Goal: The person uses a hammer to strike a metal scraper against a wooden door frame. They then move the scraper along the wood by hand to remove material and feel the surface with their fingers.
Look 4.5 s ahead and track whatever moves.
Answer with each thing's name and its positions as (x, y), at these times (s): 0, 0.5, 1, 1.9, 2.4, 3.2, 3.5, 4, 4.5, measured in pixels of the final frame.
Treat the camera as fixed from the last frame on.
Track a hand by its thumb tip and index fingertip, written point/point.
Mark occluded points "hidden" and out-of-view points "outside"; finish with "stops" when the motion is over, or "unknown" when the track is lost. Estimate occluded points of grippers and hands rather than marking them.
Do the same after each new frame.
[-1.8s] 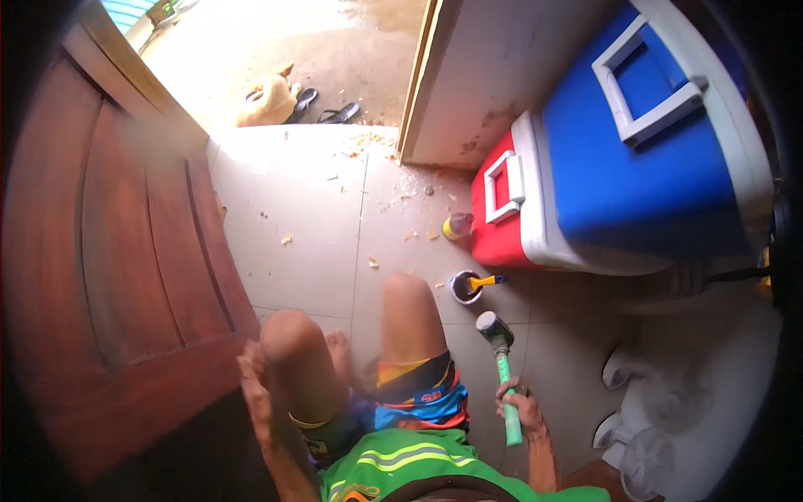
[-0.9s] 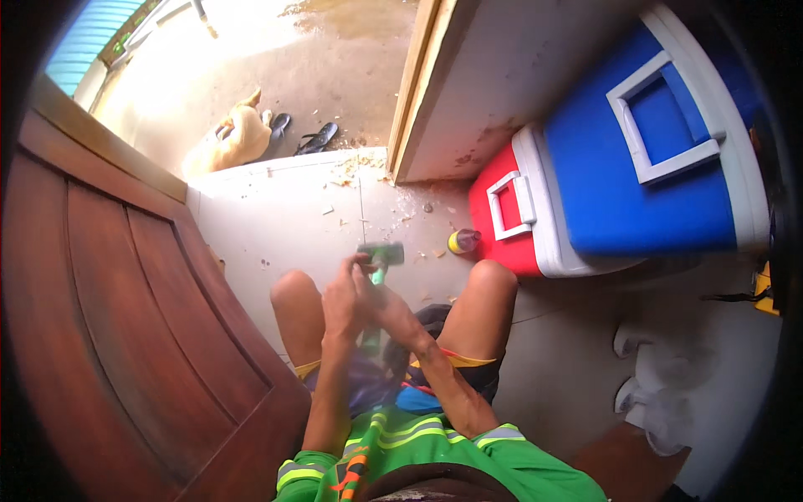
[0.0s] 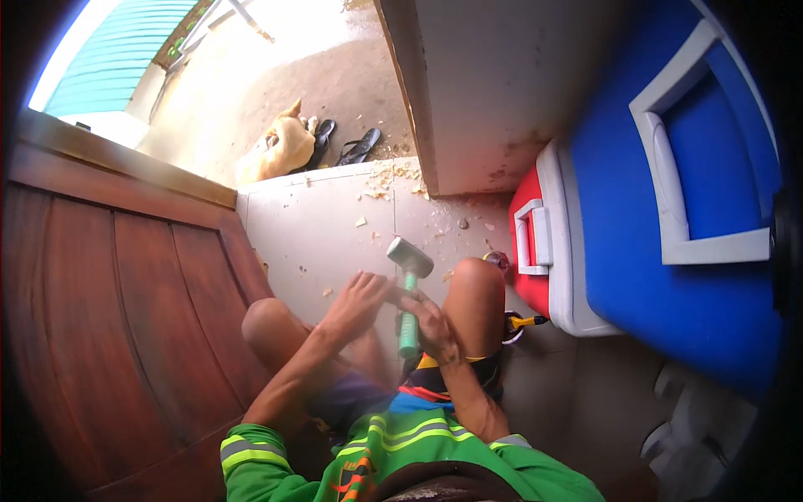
green-handled hammer: (410, 285) (406, 290) (428, 294) (450, 307) (486, 335) (485, 339) (480, 338) (489, 319) (479, 279)
flat metal scraper blade: (397, 296) (378, 179) (383, 152) (363, 128) (379, 143) (385, 120) (387, 108) (393, 103) (405, 110)
left hand: (371, 303)/(393, 277) (371, 170)/(387, 158) (375, 147)/(387, 136) (375, 131)/(382, 118) (359, 114)/(392, 102) (365, 108)/(378, 92) (371, 86)/(376, 91) (388, 85)/(386, 81) (400, 93)/(406, 88)
right hand: (405, 302)/(400, 301) (400, 313)/(411, 287) (412, 319)/(413, 319) (429, 329)/(430, 334) (466, 350)/(471, 349) (466, 351)/(467, 350) (464, 352)/(465, 350) (474, 334)/(478, 322) (461, 296)/(471, 284)

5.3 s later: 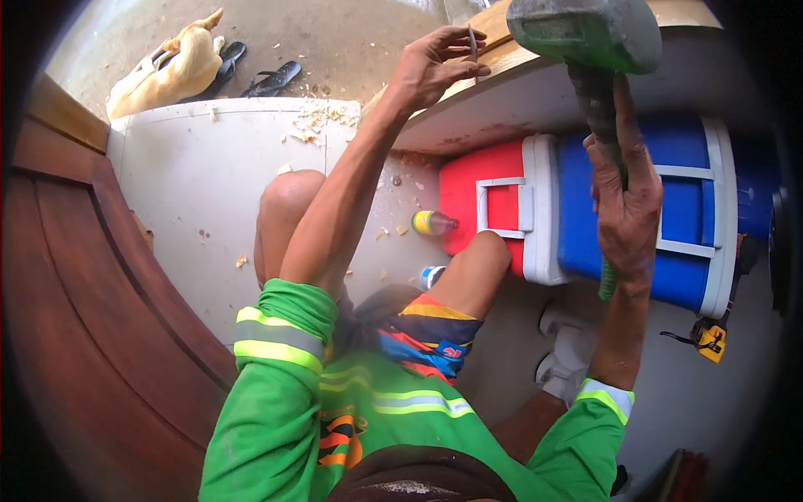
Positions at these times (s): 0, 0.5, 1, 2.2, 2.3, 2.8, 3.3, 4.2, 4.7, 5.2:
green-handled hammer: (598, 107) (547, 68) (595, 46) (649, 60) (579, 88) (637, 87) (631, 48) (607, 94) (640, 74) (619, 63)
flat metal scraper blade: (473, 50) (481, 45) (488, 41) (492, 43) (491, 45) (486, 54) (482, 47) (486, 50) stops
left hand: (489, 69)/(480, 37) (494, 72)/(488, 43) (497, 67)/(492, 30) (490, 64)/(489, 32) (507, 84)/(514, 52) (498, 58)/(490, 23) (491, 58)/(491, 28) (488, 75)/(492, 42) (504, 55)/(496, 17) (500, 61)/(490, 21)
right hand: (599, 144)/(619, 85) (595, 128)/(562, 69) (603, 101)/(582, 32) (628, 114)/(626, 62) (593, 129)/(591, 75) (642, 124)/(650, 63) (605, 87)/(589, 27) (610, 127)/(615, 71) (650, 122)/(648, 69) (634, 102)/(622, 43)

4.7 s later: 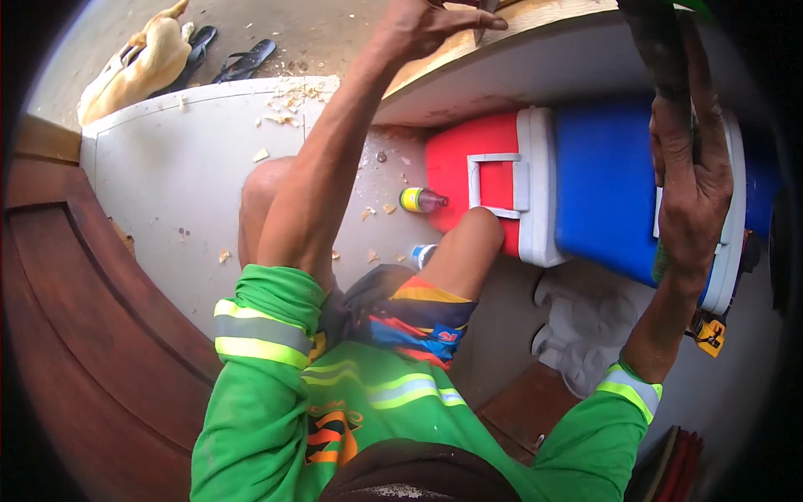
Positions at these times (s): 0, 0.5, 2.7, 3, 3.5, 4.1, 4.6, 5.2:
green-handled hammer: (665, 63) (644, 47) (603, 42) (561, 68) (654, 55) (565, 38) (682, 54) (621, 38)
flat metal scraper blade: (484, 16) (482, 20) (483, 20) (480, 38) (475, 18) (465, 21) (477, 18) (462, 22)
left hand: (501, 25)/outside (496, 32)/outside (485, 40)/(475, 6) (477, 52)/(474, 20) (483, 38)/(477, 4) (478, 42)/(470, 13) (479, 41)/(470, 8) (471, 46)/(461, 12)
right hand: (672, 117)/(675, 59) (657, 92)/(649, 26) (614, 91)/(611, 22) (591, 104)/(588, 49) (648, 107)/(654, 32) (584, 86)/(568, 26) (630, 89)/(631, 28) (593, 83)/(588, 15)

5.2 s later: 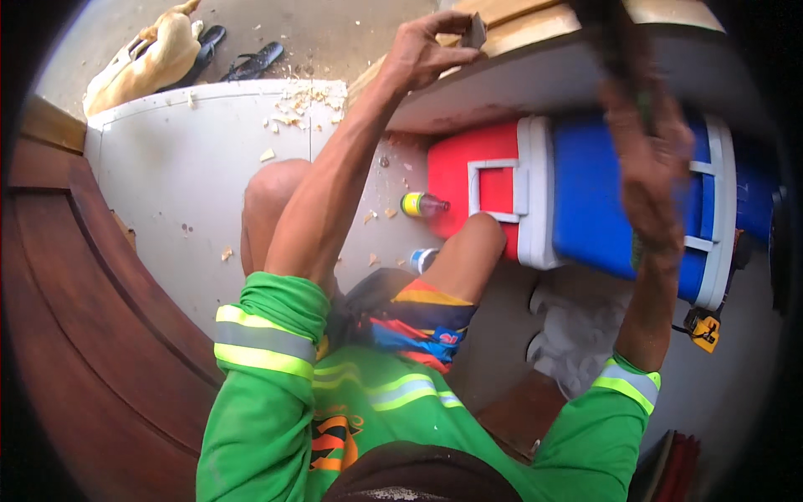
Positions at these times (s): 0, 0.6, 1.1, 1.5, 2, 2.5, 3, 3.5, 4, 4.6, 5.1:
green-handled hammer: (621, 56) (592, 71) (617, 83) (535, 86) (623, 113) (624, 84) (558, 61) (642, 57) (638, 20) (654, 44) (632, 53)
flat metal scraper blade: (474, 35) (485, 41) (488, 41) (462, 56) (471, 27) (481, 26) (484, 37) (481, 27) (481, 21) (495, 27) (498, 29)
left hand: (481, 58)/(473, 25) (488, 62)/(484, 31) (488, 62)/(483, 31) (481, 66)/(478, 36) (487, 47)/(480, 5) (486, 43)/(482, 13) (494, 52)/(489, 20) (490, 39)/(486, 9) (496, 42)/(487, 10) (502, 50)/(494, 15) (506, 52)/(497, 17)
right hand: (595, 96)/(594, 36) (596, 105)/(603, 52) (595, 108)/(610, 58) (560, 116)/(566, 67) (611, 144)/(632, 100) (628, 130)/(639, 62) (598, 101)/(589, 41) (648, 100)/(654, 43) (625, 74)/(614, 6) (643, 94)/(647, 37) (628, 97)/(621, 44)

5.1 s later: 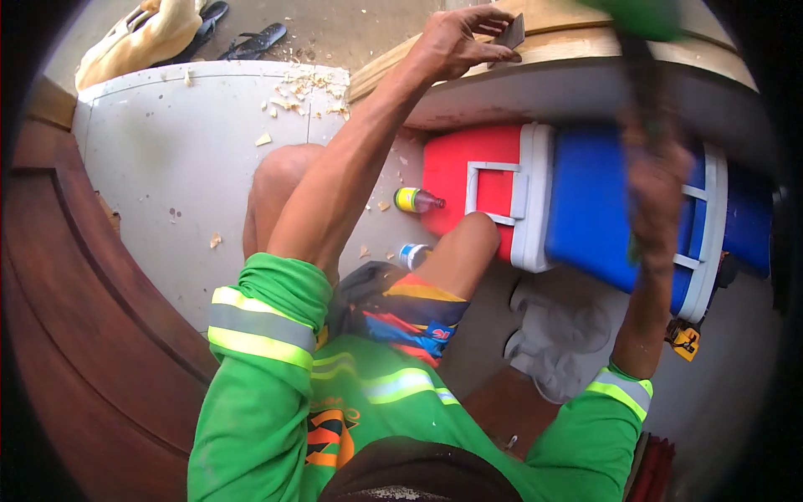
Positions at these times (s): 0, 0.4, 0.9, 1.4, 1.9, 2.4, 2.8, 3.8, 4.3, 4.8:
green-handled hammer: (644, 82) (590, 86) (668, 90) (604, 100) (660, 166) (597, 201) (585, 208) (553, 90) (551, 83) (560, 83)
flat metal scraper blade: (509, 36) (505, 42) (510, 39) (504, 44) (488, 66) (480, 49) (425, 59) hidden hidden hidden
left hand: (515, 60)/(508, 24) (515, 61)/(511, 25) (505, 62)/(502, 25) (505, 67)/(506, 31) (489, 88)/(505, 64) (472, 77)/(490, 51) (428, 72)/(424, 62) (496, 57)/(505, 54) (489, 49)/(505, 34) (502, 58)/(505, 38)
right hand: (634, 120)/(635, 72) (617, 125)/(624, 75) (639, 133)/(655, 85) (610, 139)/(633, 98) (641, 192)/(674, 157) (584, 220)/(617, 192) (574, 224)/(602, 195) (581, 142)/(574, 71) (583, 136)/(565, 62) (584, 131)/(579, 65)

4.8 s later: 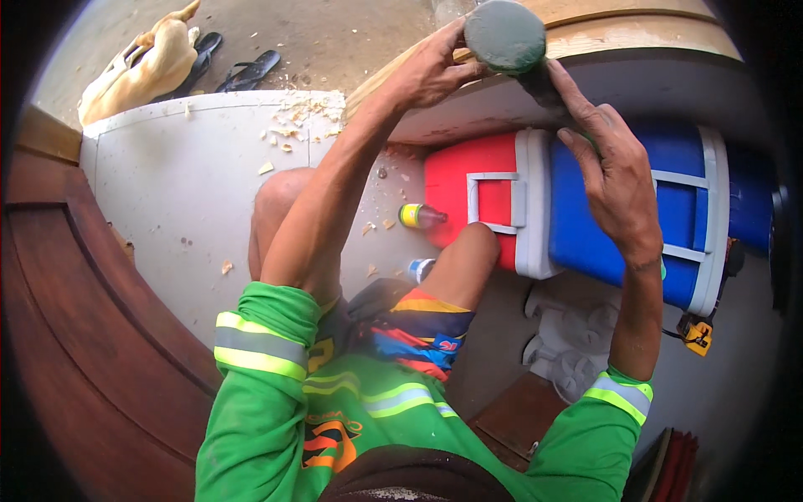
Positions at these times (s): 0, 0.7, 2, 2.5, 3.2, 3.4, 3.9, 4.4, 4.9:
green-handled hammer: (541, 89) (574, 72) (604, 45) (571, 65) (566, 82) (663, 73) (547, 98) (619, 98) (644, 74)
flat metal scraper blade: hidden (480, 51) (476, 43) (486, 45) (483, 52) (487, 46) (466, 68) (473, 45) (472, 46)
left hand: (487, 68)/(488, 47) (488, 66)/(480, 31) (482, 64)/(476, 33) (486, 67)/(483, 36) (477, 67)/(476, 35) (483, 68)/(483, 36) (476, 76)/(482, 49) (477, 68)/(478, 38) (473, 67)/(472, 38)
right hand: (571, 135)/(557, 68) (585, 113)/(582, 52) (605, 92)/(604, 37) (605, 110)/(601, 59) (592, 107)/(592, 54) (635, 119)/(646, 65) (573, 131)/(574, 76) (623, 138)/(646, 82) (602, 133)/(604, 71)

